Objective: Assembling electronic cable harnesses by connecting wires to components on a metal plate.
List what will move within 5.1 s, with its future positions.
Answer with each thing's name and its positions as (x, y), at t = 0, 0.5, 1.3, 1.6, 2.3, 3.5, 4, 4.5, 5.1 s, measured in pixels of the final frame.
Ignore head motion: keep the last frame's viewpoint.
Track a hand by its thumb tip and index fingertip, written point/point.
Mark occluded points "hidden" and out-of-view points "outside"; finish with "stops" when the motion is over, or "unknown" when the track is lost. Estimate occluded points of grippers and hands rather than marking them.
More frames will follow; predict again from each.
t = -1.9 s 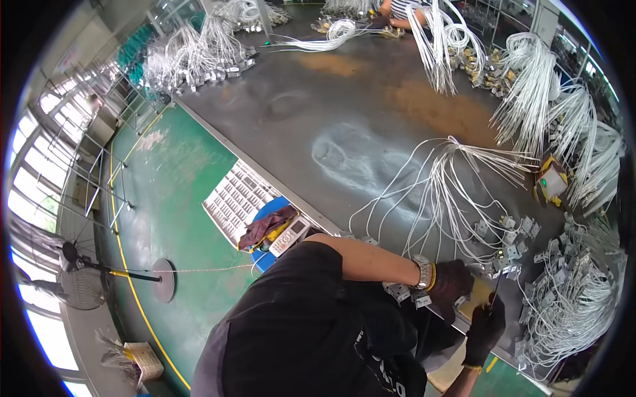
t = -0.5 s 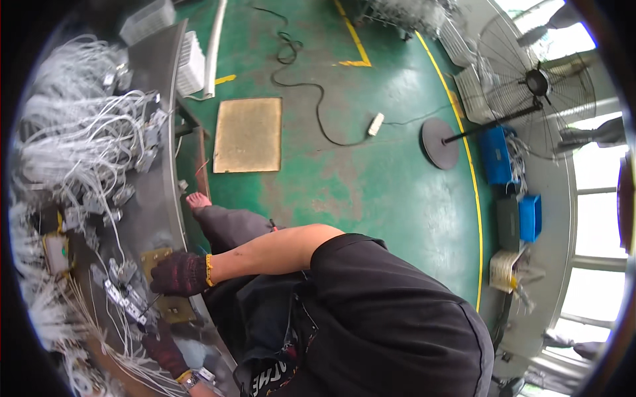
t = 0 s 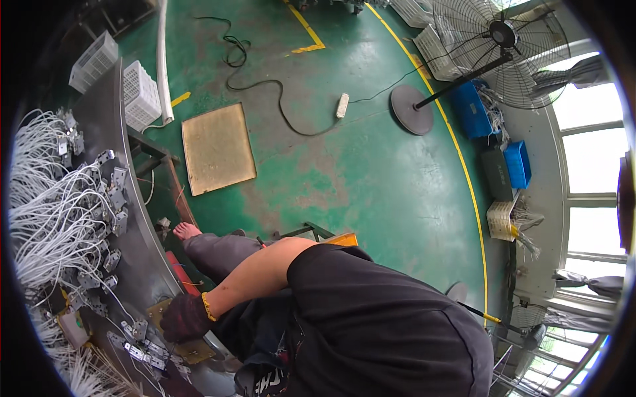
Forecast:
screwdriver with green handle: hidden hidden (179, 344) (158, 332) (176, 337) (174, 330) (186, 345) (186, 346) (184, 341)
wired metal component: hidden hidden (188, 358) (179, 339) (185, 334) (184, 317) (184, 329) (182, 328) (178, 324)
left hand: (164, 360)/(161, 367) (180, 393)/(175, 388) (207, 356)/(183, 358) (199, 340)/(171, 341) (198, 332)/(183, 331) (192, 317)/(186, 321) (193, 327)/(183, 329) (189, 326)/(186, 329) (190, 322)/(181, 326)
right hand: (182, 340)/(178, 334) (186, 347)/(180, 342) (195, 349)/(182, 345) (182, 343)/(177, 340) (190, 339)/(183, 335) (187, 321)/(176, 323) (195, 332)/(186, 341) stops

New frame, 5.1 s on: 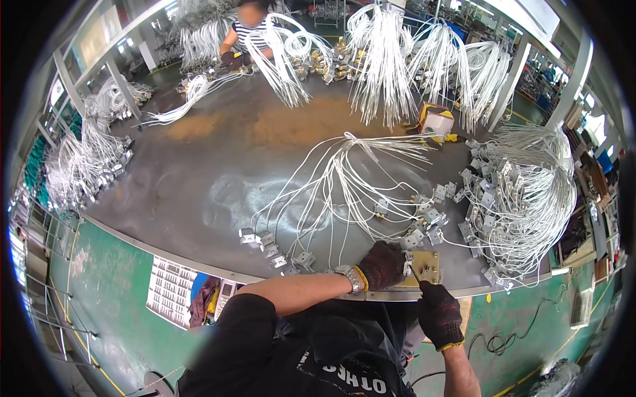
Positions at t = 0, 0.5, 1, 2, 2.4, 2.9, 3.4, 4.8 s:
screwdriver with green handle: (416, 278) (415, 278) (416, 280) (421, 240) (420, 256) (412, 259) (408, 266) (412, 276)
wired metal component: hidden hidden hidden (401, 239) (398, 259) (393, 257) (398, 253) (405, 263)
left hand: (403, 275)/(403, 262) (404, 276)/(404, 262) (403, 276)/(395, 265) (385, 268)/(384, 242) (383, 279)/(387, 258) (383, 279)/(394, 254) (387, 276)/(397, 253) (399, 276)/(400, 262)
right hand: (423, 302)/(423, 285) (423, 298)/(421, 286) (425, 293)/(422, 282) (410, 250)/(411, 241) (404, 268)/(407, 261) (396, 272)/(400, 265) (394, 280)/(395, 270) (422, 295)/(420, 284)

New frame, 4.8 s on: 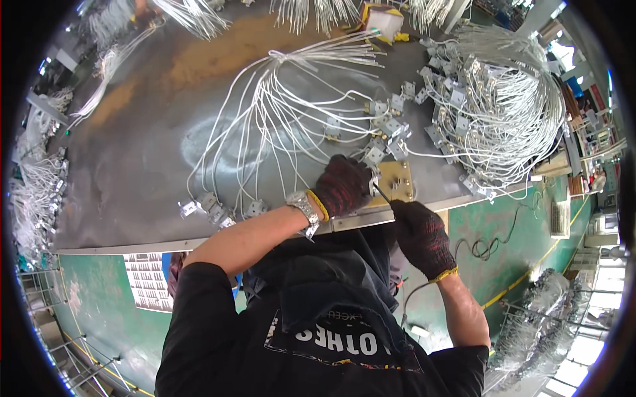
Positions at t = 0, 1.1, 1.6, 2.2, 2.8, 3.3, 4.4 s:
screwdriver with green handle: (385, 197) (379, 154) (380, 153) (370, 170) (363, 178) (366, 176) (388, 199)
wired metal component: hidden hidden hidden (358, 179) (357, 180) (361, 179) (373, 181)
left hand: (369, 197)/(367, 180) (351, 194)/(340, 178) (346, 197)/(338, 182) (357, 188)/(346, 183) (354, 189)/(349, 185) (364, 197)/(354, 184) (368, 200)/(375, 177)
right hand: (400, 218)/(396, 204) (369, 167)/(375, 156) (372, 168)/(374, 158) (371, 188)/(375, 179) (368, 193)/(370, 183) (370, 194)/(373, 187) (406, 222)/(400, 205)

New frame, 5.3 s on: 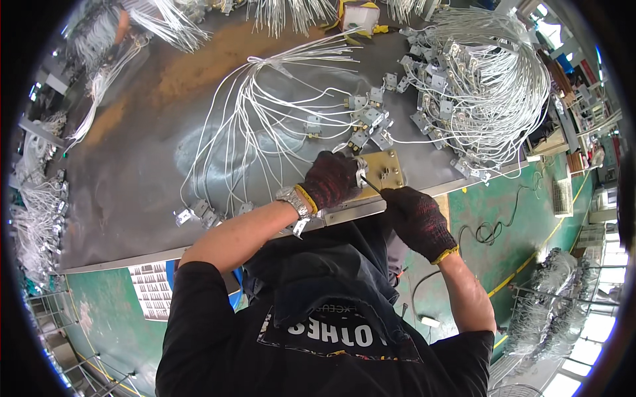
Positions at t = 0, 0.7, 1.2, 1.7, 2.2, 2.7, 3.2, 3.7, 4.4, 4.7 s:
screwdriver with green handle: (375, 189) (389, 158) (381, 110) (364, 151) (373, 151) (362, 160) (358, 165) (358, 175) (369, 188) (367, 185)
wired metal component: (361, 172) (340, 185) hidden hidden hidden hidden hidden hidden hidden hidden
wired metal component: hidden hidden (351, 139) (345, 144) (345, 160) (345, 169) (349, 168) (354, 163) (358, 170) (359, 168)
left hand: (359, 192)/(360, 169) (346, 208)/(339, 181) (326, 201)/(315, 185) (338, 180)/(324, 167) (332, 189)/(330, 164) (333, 198)/(334, 175) (341, 200)/(340, 181) (354, 187)/(352, 170) stops
right hand: (392, 209)/(385, 193) (384, 178)/(387, 154) (369, 127)/(376, 115) (348, 169)/(351, 155) (357, 171)/(358, 164) (357, 178)/(362, 172) (359, 186)/(364, 181) (358, 190)/(360, 179) (389, 209)/(382, 192) (384, 207)/(378, 191)

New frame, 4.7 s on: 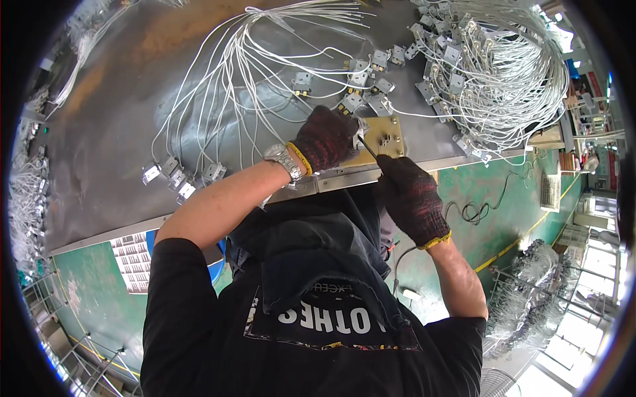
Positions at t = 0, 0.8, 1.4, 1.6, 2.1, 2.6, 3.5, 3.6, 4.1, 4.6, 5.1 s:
screwdriver with green handle: (371, 151) (385, 129) (385, 93) (367, 108) (386, 117) (358, 130) (375, 155) (376, 154) (375, 152) (375, 151) (395, 128)
wired metal component: (359, 133) (334, 140) hidden hidden hidden hidden hidden hidden hidden hidden hidden
wired metal component: hidden (352, 102) (335, 98) (335, 106) (353, 122) (343, 130) (363, 136) (363, 137) (362, 135) stops
left hand: (356, 150)/(351, 132) (348, 171)/(325, 147) (327, 138)/(323, 117) (326, 135)/(315, 116) (335, 149)/(337, 131) (339, 162)/(339, 141) (354, 155)/(360, 133) (354, 154)/(360, 133) (354, 150)/(359, 132) (355, 152)/(355, 137) (354, 154)/(354, 133)
right hand: (388, 177)/(382, 158) (377, 152)/(378, 139) (376, 110)/(377, 98) (362, 124)/(362, 106) (362, 136)/(364, 130) (353, 150)/(359, 141) (395, 179)/(387, 159) (394, 181)/(388, 160) (394, 178)/(387, 158) (394, 175)/(387, 157) (400, 153)/(402, 124)

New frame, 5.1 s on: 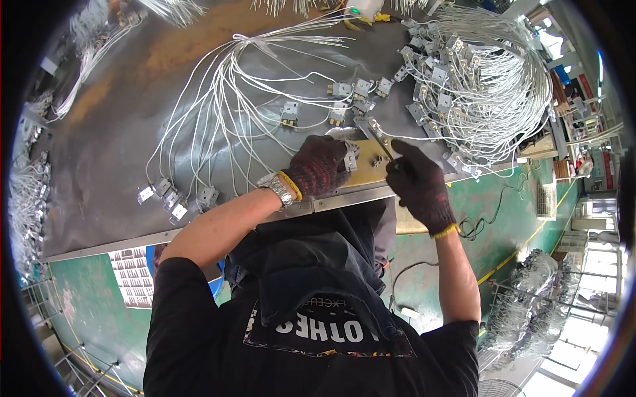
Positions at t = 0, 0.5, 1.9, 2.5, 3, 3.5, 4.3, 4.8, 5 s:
screwdriver with green handle: (385, 150) (384, 129) (408, 118) hidden hidden hidden (367, 145) (357, 148) (354, 152)
wired metal component: (350, 157) (320, 182) hidden hidden hidden hidden hidden hidden hidden
wired metal component: (338, 113) (338, 113) (326, 140) (331, 152) (335, 161) stops
left hand: (347, 175)/(346, 156) (329, 202)/(310, 180) (320, 161)/(306, 148) (319, 173)/(315, 161) (332, 170)/(326, 163) (340, 178)/(334, 164) (338, 176)/(342, 150) (340, 178)/(336, 151) (340, 177)/(335, 154)
right hand: (390, 174)/(392, 146) (386, 149)/(390, 142) (395, 139)/(398, 136) (393, 157)/(399, 160) (423, 135)/(420, 133) (369, 163)/(364, 149) (351, 169)/(356, 160) stops

